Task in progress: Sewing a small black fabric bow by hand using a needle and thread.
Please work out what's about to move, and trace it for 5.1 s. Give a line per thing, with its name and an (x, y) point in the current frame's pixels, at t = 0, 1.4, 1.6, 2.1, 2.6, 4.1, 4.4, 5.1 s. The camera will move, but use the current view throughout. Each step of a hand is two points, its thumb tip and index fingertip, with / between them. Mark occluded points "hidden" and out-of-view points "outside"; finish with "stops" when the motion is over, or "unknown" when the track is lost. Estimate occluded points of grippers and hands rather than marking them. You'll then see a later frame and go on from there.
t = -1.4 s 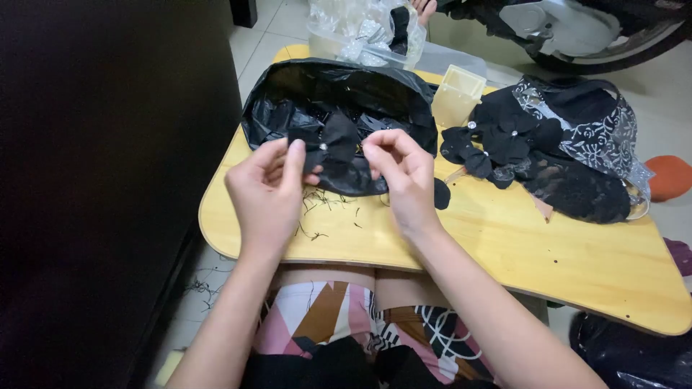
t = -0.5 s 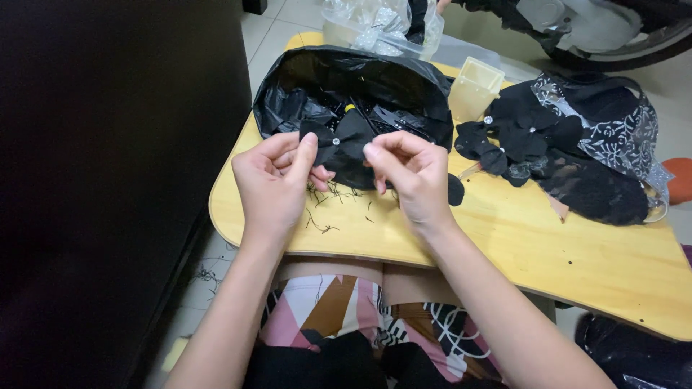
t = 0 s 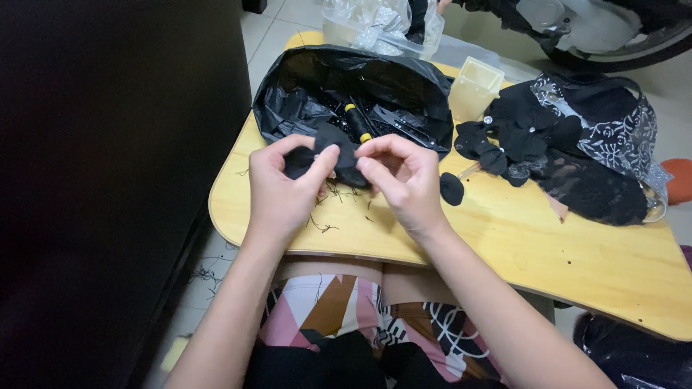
black fabric bow with rhinestone: (327, 155) (330, 160) (329, 160) (325, 158) (330, 162) (346, 172) (359, 159) (361, 157)
left hand: (333, 152)/(333, 153) (340, 158)/(336, 159) (337, 160)/(335, 160) (333, 157)/(333, 159) (342, 163)/(338, 163) (356, 183)/(352, 170) (332, 149)/(337, 172) (326, 132)/(327, 131)
right hand: (361, 162)/(358, 159) (367, 158)/(363, 163) (364, 157)/(364, 162) (378, 141)/(372, 153) (364, 154)/(357, 160) (366, 150)/(364, 169) (389, 138)/(381, 161) (391, 136)/(382, 158)

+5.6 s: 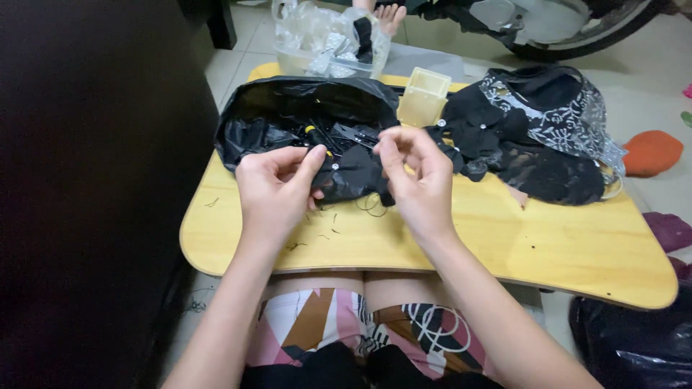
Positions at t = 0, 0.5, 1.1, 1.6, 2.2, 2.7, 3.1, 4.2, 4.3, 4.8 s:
black fabric bow with rhinestone: (342, 171) (385, 190) (471, 131) hidden hidden hidden hidden hidden hidden hidden
small black fabric bow with bead: (406, 193) (406, 193) (406, 193) (411, 187) (445, 169) (412, 147) (415, 169) (448, 198) stops
bunch of black thread scraps: (319, 218) (319, 218) (319, 218) (319, 218) (258, 191) (223, 199) stops
left hand: (318, 151)/(321, 156) (396, 164)/(388, 149) (249, 127)/(253, 153) (369, 197)/(376, 191) (312, 210)/(299, 218) (188, 193)/(196, 187) (375, 166)/(369, 167) (456, 171)/(470, 139) (461, 177)/(466, 139) (458, 160)/(470, 131)
right hand: (385, 138)/(381, 140) (391, 182)/(395, 187) (477, 133)/(480, 138) (405, 183)/(408, 167) (450, 146)/(442, 145) (413, 139)/(402, 154) (430, 140)/(395, 181) (481, 154)/(509, 116) (473, 130)/(502, 95) (460, 165)/(462, 142)

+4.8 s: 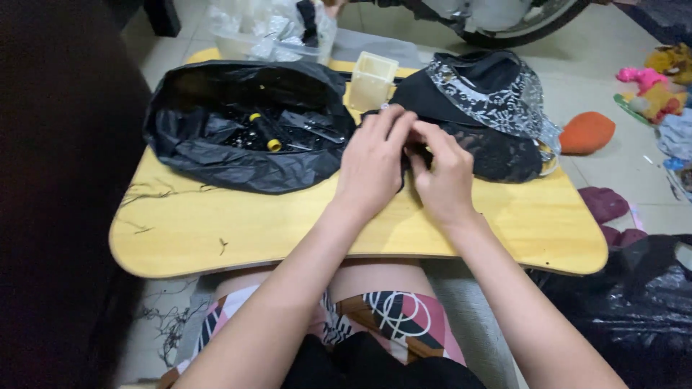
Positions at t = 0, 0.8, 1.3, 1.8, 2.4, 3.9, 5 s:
black fabric bow with pearl: hidden (437, 133) (410, 140) (405, 146) (392, 151) (390, 155) (277, 159)
left hand: (404, 148)/(414, 118) (397, 153)/(396, 132) (403, 138)/(385, 116) (398, 137)/(391, 121) (405, 145)/(401, 148) (406, 146)/(398, 153) (281, 142)/(271, 149)
right hand: (407, 153)/(406, 129) (464, 128)/(471, 115) (425, 138)/(427, 131) (427, 142)/(436, 133) (447, 123)/(443, 121) (416, 149)/(419, 147) (288, 181)/(288, 184)

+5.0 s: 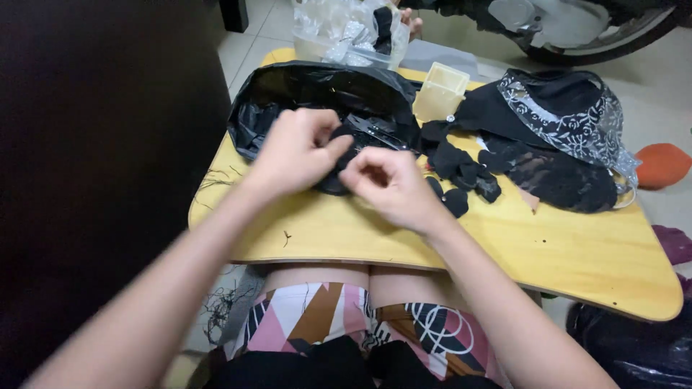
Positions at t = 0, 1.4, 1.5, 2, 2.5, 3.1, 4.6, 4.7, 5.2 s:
black fabric bow with pearl: (338, 160) (279, 184) (305, 180) (323, 167) (297, 176) (327, 182) (307, 175) (309, 171) (325, 172)
left hand: (343, 143)/(333, 150) (277, 197)/(271, 182) (306, 192)/(295, 179) (330, 181)/(320, 176) (300, 192)/(291, 192) (332, 197)/(323, 199) (310, 178)/(317, 192) (316, 170)/(323, 178) (338, 173)/(338, 180)
right hand: (347, 181)/(347, 184) (343, 172)/(343, 189) (353, 165)/(348, 192) (347, 173)/(341, 186) (334, 182)/(333, 177) (336, 181)/(338, 188) (386, 150)/(372, 168) (386, 148)/(373, 169) (346, 172)/(347, 185)

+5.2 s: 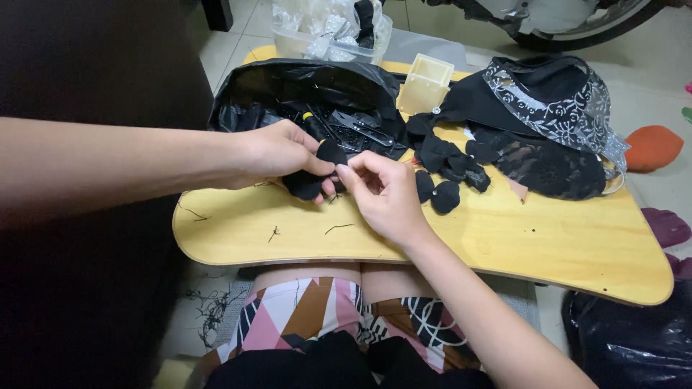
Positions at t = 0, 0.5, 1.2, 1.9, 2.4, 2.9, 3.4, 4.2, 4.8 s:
black fabric bow with pearl: (319, 170) (324, 170) (322, 174) (343, 160) (309, 160) (283, 175) (273, 175) (268, 171) (276, 175)
left hand: (332, 170)/(333, 177) (336, 162)/(332, 160) (323, 162)/(322, 169) (337, 152)/(337, 163) (312, 146)/(305, 161) (271, 164)/(283, 177) (261, 170)/(274, 176) (253, 167)/(263, 161) (280, 167)/(245, 136)
right hand: (340, 168)/(342, 181) (343, 166)/(343, 168) (337, 173)/(343, 188) (361, 158)/(361, 177) (378, 146)/(371, 171) (299, 174)/(295, 178) (324, 153)/(317, 155) (314, 149)/(312, 163) (303, 167)/(293, 176)

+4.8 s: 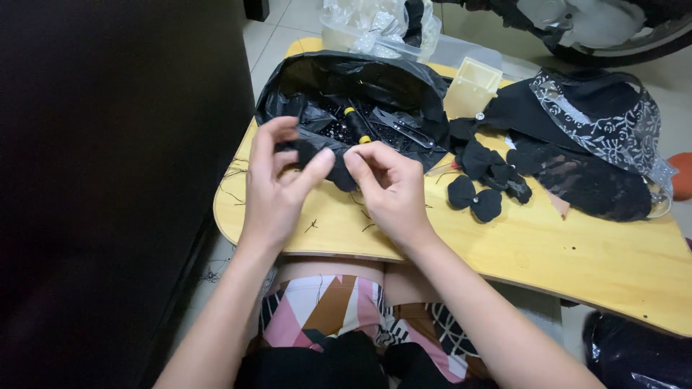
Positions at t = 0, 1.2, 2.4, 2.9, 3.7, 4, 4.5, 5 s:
black fabric bow with pearl: (322, 163) (319, 147) (346, 154) (360, 146) (396, 129) (395, 132) (399, 125) (399, 134)
left hand: (328, 155)/(292, 122) (298, 153)/(307, 156) (340, 179)/(331, 154) (351, 172)/(336, 170) (388, 139)/(387, 135) (380, 143)/(376, 143) (373, 130)/(368, 129) (362, 128)/(368, 159)
right hand: (350, 157)/(340, 165) (379, 136)/(372, 148) (358, 150)/(371, 122) (373, 138)/(390, 111) (412, 130)/(428, 111) (410, 131)/(426, 111) (414, 126)/(430, 109) (414, 127)/(415, 119)

